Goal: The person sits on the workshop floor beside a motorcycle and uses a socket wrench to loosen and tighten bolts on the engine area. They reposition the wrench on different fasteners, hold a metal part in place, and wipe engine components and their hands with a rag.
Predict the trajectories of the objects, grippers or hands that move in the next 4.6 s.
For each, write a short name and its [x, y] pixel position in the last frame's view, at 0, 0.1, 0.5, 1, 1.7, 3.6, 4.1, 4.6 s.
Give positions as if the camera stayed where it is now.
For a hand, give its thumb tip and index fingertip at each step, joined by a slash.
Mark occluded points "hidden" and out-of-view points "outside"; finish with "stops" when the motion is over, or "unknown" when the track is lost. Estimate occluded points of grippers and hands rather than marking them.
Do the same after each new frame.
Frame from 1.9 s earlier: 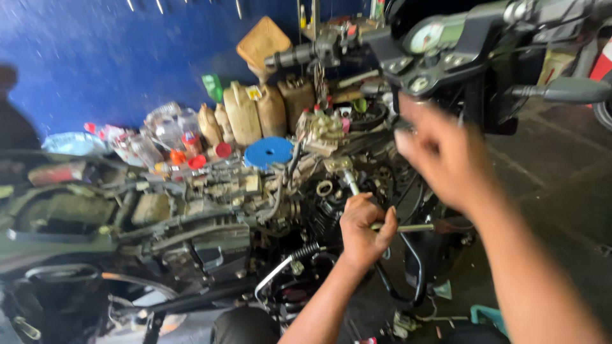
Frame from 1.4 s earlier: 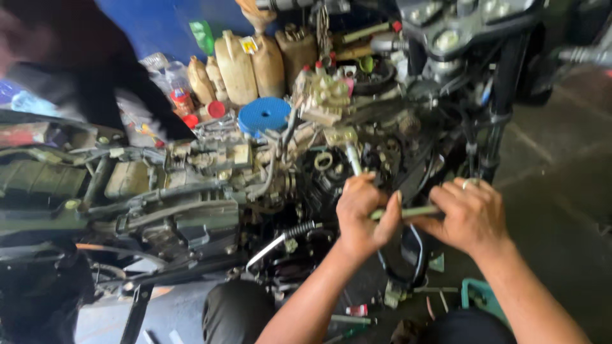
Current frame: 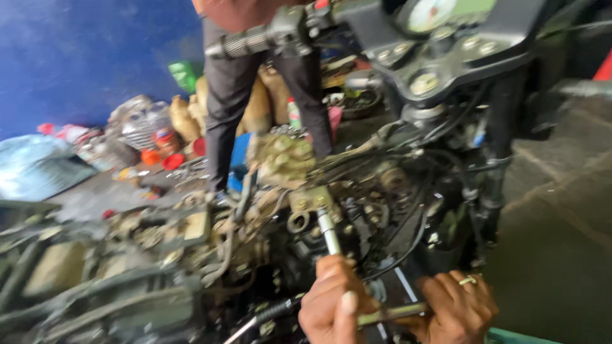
ratchet socket wrench with red and grey handle: [381, 314] [377, 320] [392, 296] [392, 301] [404, 301] [366, 284] [403, 306] [384, 316]
left hand: [355, 293]/[365, 309] [366, 293]/[361, 314] [361, 294]/[357, 310] [363, 304]/[365, 304] [384, 298]/[376, 307] [376, 290]/[360, 306] [408, 311]/[394, 301] [347, 229]/[354, 226]
right hand: [386, 308]/[421, 284] [370, 305]/[403, 284] [393, 285]/[432, 268] [395, 305]/[433, 269] [405, 284]/[462, 272] [373, 299]/[368, 311] [403, 293]/[419, 259] [357, 316]/[341, 281]

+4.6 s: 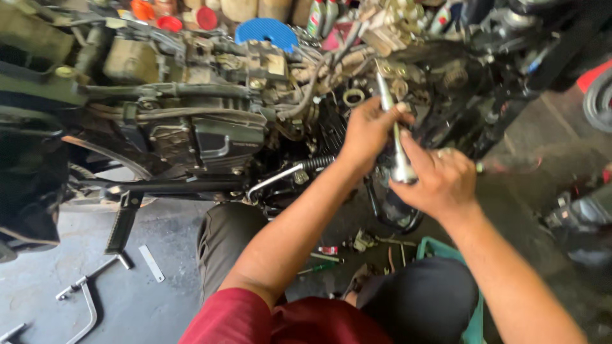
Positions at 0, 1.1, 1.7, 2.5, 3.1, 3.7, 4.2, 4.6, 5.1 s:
ratchet socket wrench with red and grey handle: [416, 172] [410, 143] [400, 160] [420, 155] [426, 153] [420, 146] [427, 152] [424, 150] [431, 153]
left hand: [403, 104]/[405, 107] [390, 93]/[385, 105] [384, 98]/[393, 107] [388, 120]/[398, 126] [394, 113]/[401, 126] [397, 109]/[402, 122] [399, 112]/[401, 126] [397, 104]/[403, 121] [395, 124]/[410, 130]
right hand: [397, 168]/[404, 133] [402, 150]/[417, 150] [389, 158]/[400, 138] [405, 157]/[415, 148] [400, 135]/[417, 143] [404, 139]/[414, 145] [412, 134]/[418, 143] [403, 150]/[408, 131] [418, 145]/[409, 119]

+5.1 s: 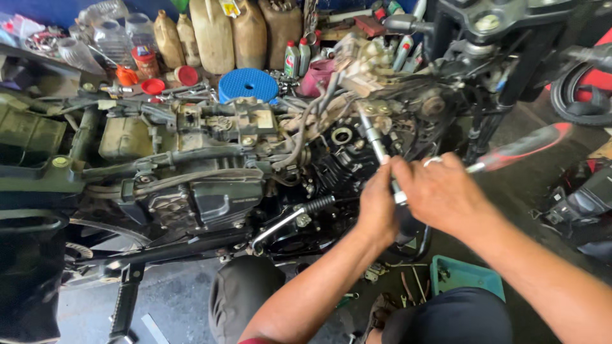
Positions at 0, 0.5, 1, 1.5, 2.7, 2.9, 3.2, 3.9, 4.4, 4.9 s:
ratchet socket wrench with red and grey handle: [426, 188] [446, 186] [451, 169] [456, 179] [435, 179] [438, 177] [436, 179] [439, 178] [434, 175] [445, 173]
left hand: [385, 163]/[401, 166] [398, 153]/[413, 169] [393, 144]/[413, 155] [395, 149]/[414, 167] [383, 150]/[401, 168] [383, 149]/[401, 168] [380, 151]/[398, 171] [384, 150]/[400, 171] [424, 187]/[390, 154] [428, 193]/[436, 167]
right hand: [412, 182]/[399, 159] [422, 188]/[395, 119] outside outside [449, 172]/[493, 141] [447, 172]/[492, 141] [445, 172]/[493, 142] [441, 173]/[493, 144] [442, 174]/[496, 140] [446, 176]/[497, 142]

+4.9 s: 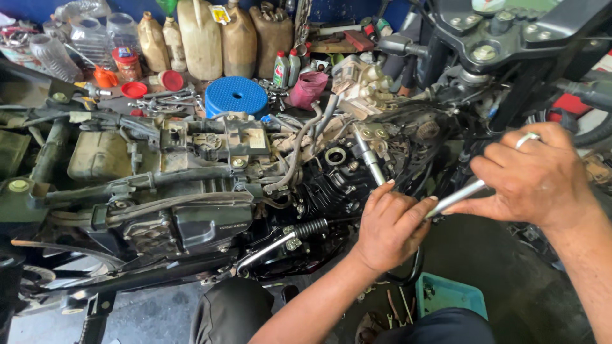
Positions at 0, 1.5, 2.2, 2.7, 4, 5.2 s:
ratchet socket wrench with red and grey handle: [442, 204] [459, 208] [460, 214] [460, 221] [339, 186] [358, 190]
left hand: [424, 223]/[433, 199] [433, 220]/[445, 197] [433, 220]/[446, 196] [441, 217]/[441, 211] [353, 206]/[331, 197] [399, 214]/[394, 226]
right hand: [443, 207]/[495, 175] [472, 215]/[495, 170] [469, 218]/[497, 173] [426, 189]/[453, 176] unknown

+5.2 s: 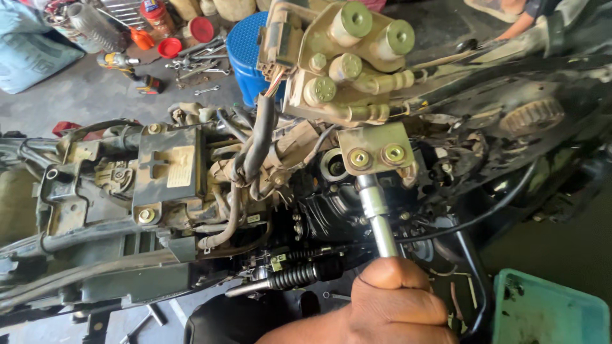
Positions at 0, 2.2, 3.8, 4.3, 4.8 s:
ratchet socket wrench with red and grey handle: [384, 239] outside outside [503, 339] outside
left hand: [451, 322]/[438, 339] outside outside outside/[481, 333] outside
right hand: [499, 279]/[546, 243] outside unknown

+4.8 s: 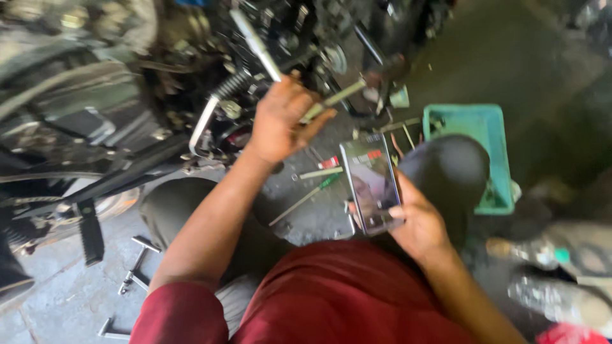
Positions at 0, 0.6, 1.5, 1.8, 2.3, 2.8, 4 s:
ratchet socket wrench with red and grey handle: [327, 102] [325, 104] [346, 152] [337, 159] [420, 71] [366, 49] [355, 33]
left hand: [330, 113]/[316, 102] [325, 115]/[313, 101] [352, 162]/[342, 146] [352, 171]/[346, 160] [291, 25]/outside outside [350, 17]/outside

